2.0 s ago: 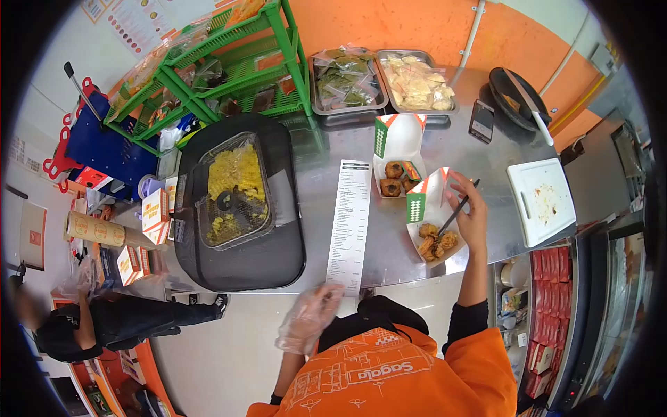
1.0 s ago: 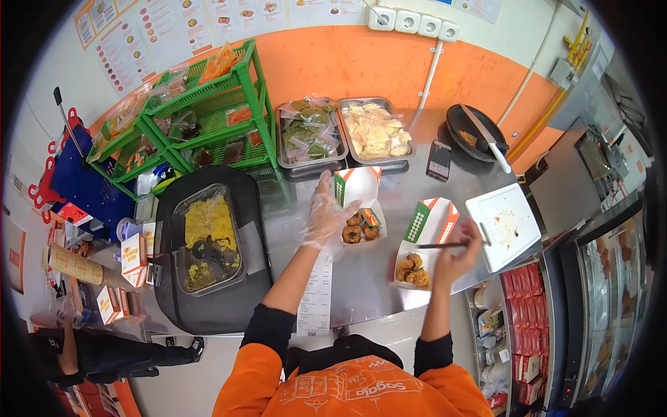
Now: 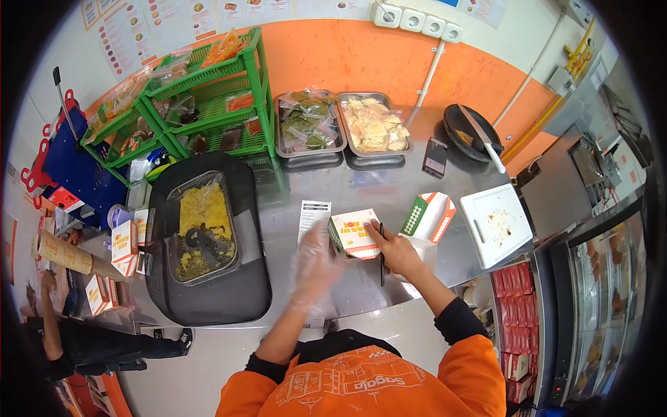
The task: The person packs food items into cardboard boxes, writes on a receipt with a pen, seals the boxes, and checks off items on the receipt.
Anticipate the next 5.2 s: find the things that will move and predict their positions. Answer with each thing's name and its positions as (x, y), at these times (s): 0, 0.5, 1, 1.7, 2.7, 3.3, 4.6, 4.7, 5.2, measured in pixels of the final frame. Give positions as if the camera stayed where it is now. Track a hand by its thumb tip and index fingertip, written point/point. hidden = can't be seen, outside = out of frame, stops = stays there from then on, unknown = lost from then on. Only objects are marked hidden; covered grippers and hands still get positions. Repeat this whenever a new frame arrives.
white and orange cardboard food box: (355, 234) (361, 230) (358, 223) (356, 218) (363, 215) (364, 218) (361, 217) (362, 217) (363, 224)
black pen: (381, 254) (382, 251) (361, 232) (394, 222) (361, 238) (360, 245) (365, 233) (368, 232) (385, 232)
left hand: (345, 256)/(320, 222) (359, 253)/(348, 222) (366, 234)/(341, 215) (363, 243)/(323, 208) (349, 236)/(344, 229) (349, 235)/(349, 231) (350, 236)/(347, 231) (349, 236)/(347, 231) (354, 250)/(341, 225)
right hand: (387, 251)/(371, 225) (386, 253)/(361, 230) (356, 246)/(356, 218) (396, 225)/(378, 194) (355, 233)/(360, 218) (352, 241)/(353, 223) (353, 246)/(353, 219) (354, 243)/(356, 219) (378, 247)/(367, 229)

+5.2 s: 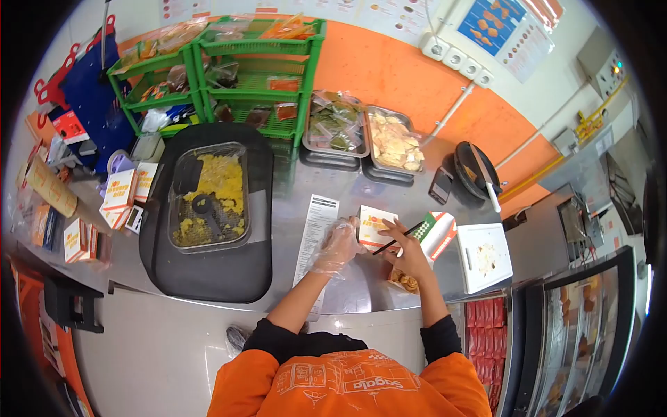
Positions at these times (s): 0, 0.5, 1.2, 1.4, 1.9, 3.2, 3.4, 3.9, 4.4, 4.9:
white and orange cardboard food box: (377, 228) (375, 221) (376, 220) (374, 222) (372, 220) (319, 191) (159, 194) (80, 233) (106, 250) (106, 249)
black pen: (398, 239) (392, 238) (387, 238) (389, 243) (383, 237) (377, 222) (255, 201) (118, 204) (117, 213) (288, 254)
left hand: (362, 251)/(354, 225) (376, 254)/(350, 217) (372, 248)/(351, 213) (374, 247)/(351, 213) (369, 244)/(358, 219) (283, 204)/(278, 206) (130, 219)/(134, 218) (76, 251)/(75, 255) (97, 266)/(97, 271) (92, 253)/(100, 258)
right hand: (388, 251)/(383, 232) (383, 249)/(385, 231) (380, 247)/(383, 235) (379, 255)/(384, 238) (377, 247)/(378, 234) (364, 218)/(369, 200) (247, 197)/(247, 186) (108, 203)/(111, 203) (108, 208)/(114, 207) (281, 235)/(284, 235)

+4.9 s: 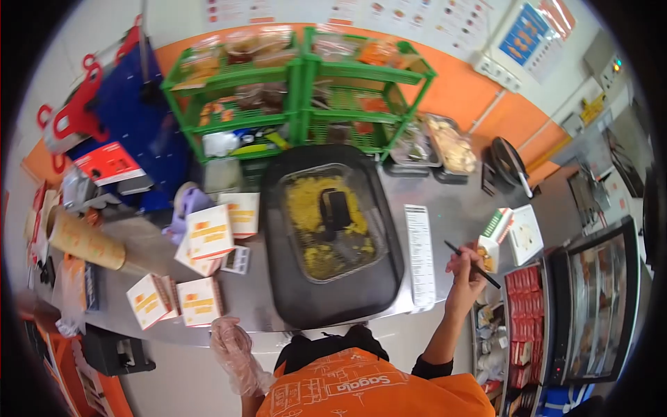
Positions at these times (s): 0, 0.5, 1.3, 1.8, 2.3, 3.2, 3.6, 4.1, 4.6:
black pen: (472, 265) (461, 283) (440, 273) (439, 273) (441, 273) (442, 276) (440, 278) (491, 275) (493, 281)
left hand: (227, 323)/(238, 323) (430, 298)/(426, 304) (419, 289)/(417, 287) (415, 291)/(413, 286) (422, 289)/(417, 286) (422, 299)/(418, 288) (424, 297)/(418, 292) (423, 296)/(417, 290) (425, 291)/(422, 285)
right hand: (466, 253)/(461, 252) (448, 280)/(447, 275) (431, 270)/(426, 269) (430, 269)/(427, 267) (434, 268)/(430, 264) (431, 268)/(430, 267) (428, 275)/(427, 272) (498, 259)/(499, 254) (491, 269)/(488, 266)

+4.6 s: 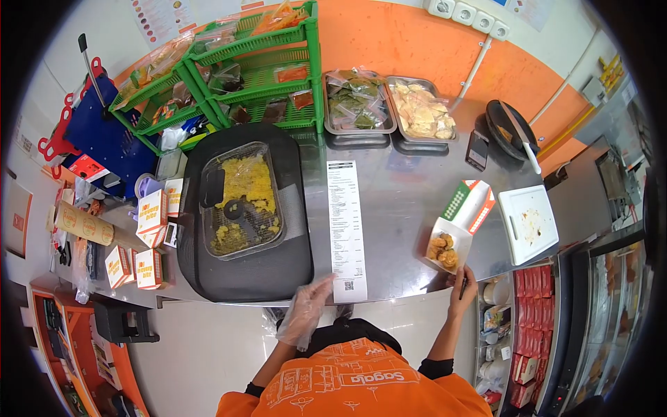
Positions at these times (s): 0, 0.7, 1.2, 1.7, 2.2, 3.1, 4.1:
white and orange cardboard food box: (454, 234) (437, 230) (427, 244) (429, 246) (430, 245) (432, 236) (433, 234)
black pen: (464, 285) (460, 219) (448, 279) (442, 283) (440, 279) (453, 264) (466, 235)
left hand: (330, 286)/(335, 278) (434, 211)/(428, 182) (400, 248)/(420, 232) (429, 273)/(403, 233) (430, 274)/(404, 234) (423, 258)/(419, 230) (456, 206)/(462, 197)
right hand: (460, 268)/(460, 263) (451, 209)/(466, 202) (444, 268)/(445, 257) (441, 270)/(445, 262) (440, 280)/(444, 257) (451, 262)/(463, 247) (471, 217)/(470, 216)

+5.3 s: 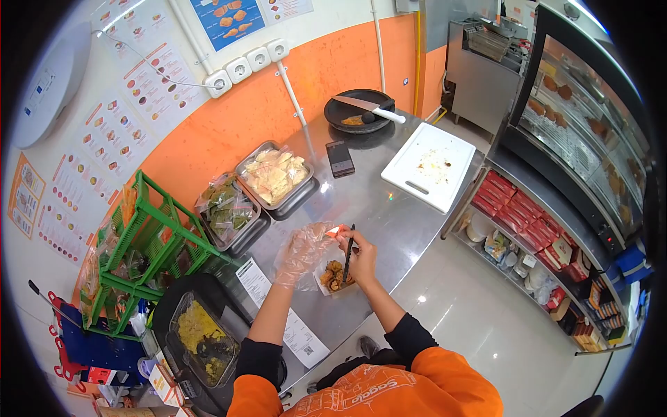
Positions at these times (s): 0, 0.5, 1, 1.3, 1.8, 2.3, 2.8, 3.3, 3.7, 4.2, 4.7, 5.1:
white and orange cardboard food box: (336, 266) (337, 265) (337, 268) (337, 269) (340, 268) (343, 280) (345, 274) (339, 265) (342, 264) (350, 259) stops
black pen: (348, 253) (355, 255) (353, 265) (353, 266) (356, 259) (369, 293) (372, 278) (372, 247) (372, 280) (353, 298) (352, 299) (357, 293)
left hand: (329, 242)/(328, 226) (327, 247)/(332, 232) (329, 248)/(331, 238) (331, 250)/(330, 240) (334, 255)/(330, 246) (356, 306)/(313, 283) (350, 293)/(313, 272) (358, 286)/(315, 271) (353, 281)/(308, 274) (341, 282)/(330, 276) (338, 284)/(336, 282) (340, 288)/(338, 285)
right hand: (338, 237)/(341, 234) (339, 244)/(344, 239) (345, 251)/(347, 246) (345, 251)/(347, 245) (353, 251)/(357, 234) (373, 284)/(354, 274) (374, 273)/(354, 261) (371, 248)/(345, 233) (367, 276)/(349, 260) (345, 287)/(330, 276) (338, 287)/(332, 273) (345, 283)/(342, 266)

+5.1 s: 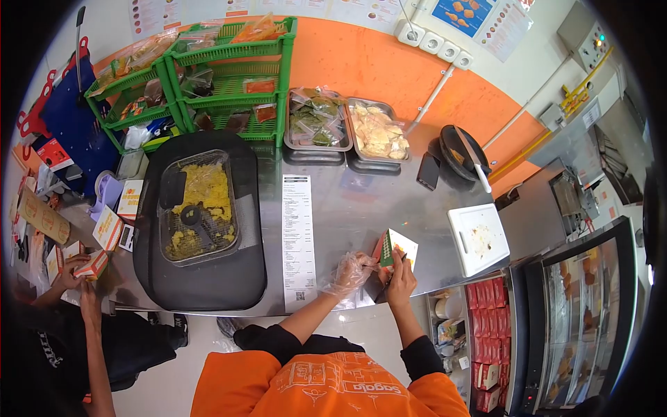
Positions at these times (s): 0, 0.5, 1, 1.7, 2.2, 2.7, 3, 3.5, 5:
white and orange cardboard food box: (396, 252) (396, 251) (395, 253) (394, 252) (372, 248) (139, 323) (135, 312) (129, 284) (132, 283)
black pen: (387, 281) (405, 272) (388, 278) (393, 293) (402, 284) (284, 256) (316, 229) (338, 282) (211, 246)
left hand: (373, 266)/(375, 262) (373, 265)/(373, 264) (370, 264)/(371, 264) (374, 256)/(363, 254) (354, 260)/(349, 250) (130, 341)/(130, 336) (128, 328)/(130, 323) (115, 300)/(116, 300) (125, 334)/(130, 332)
right hand: (382, 266)/(396, 252) (397, 260)/(412, 250) (378, 266)/(393, 250) (388, 269)/(407, 250) (393, 260)/(393, 253) (274, 231)/(277, 228) (305, 245)/(311, 248) (313, 273)/(313, 270) (129, 303)/(110, 283)

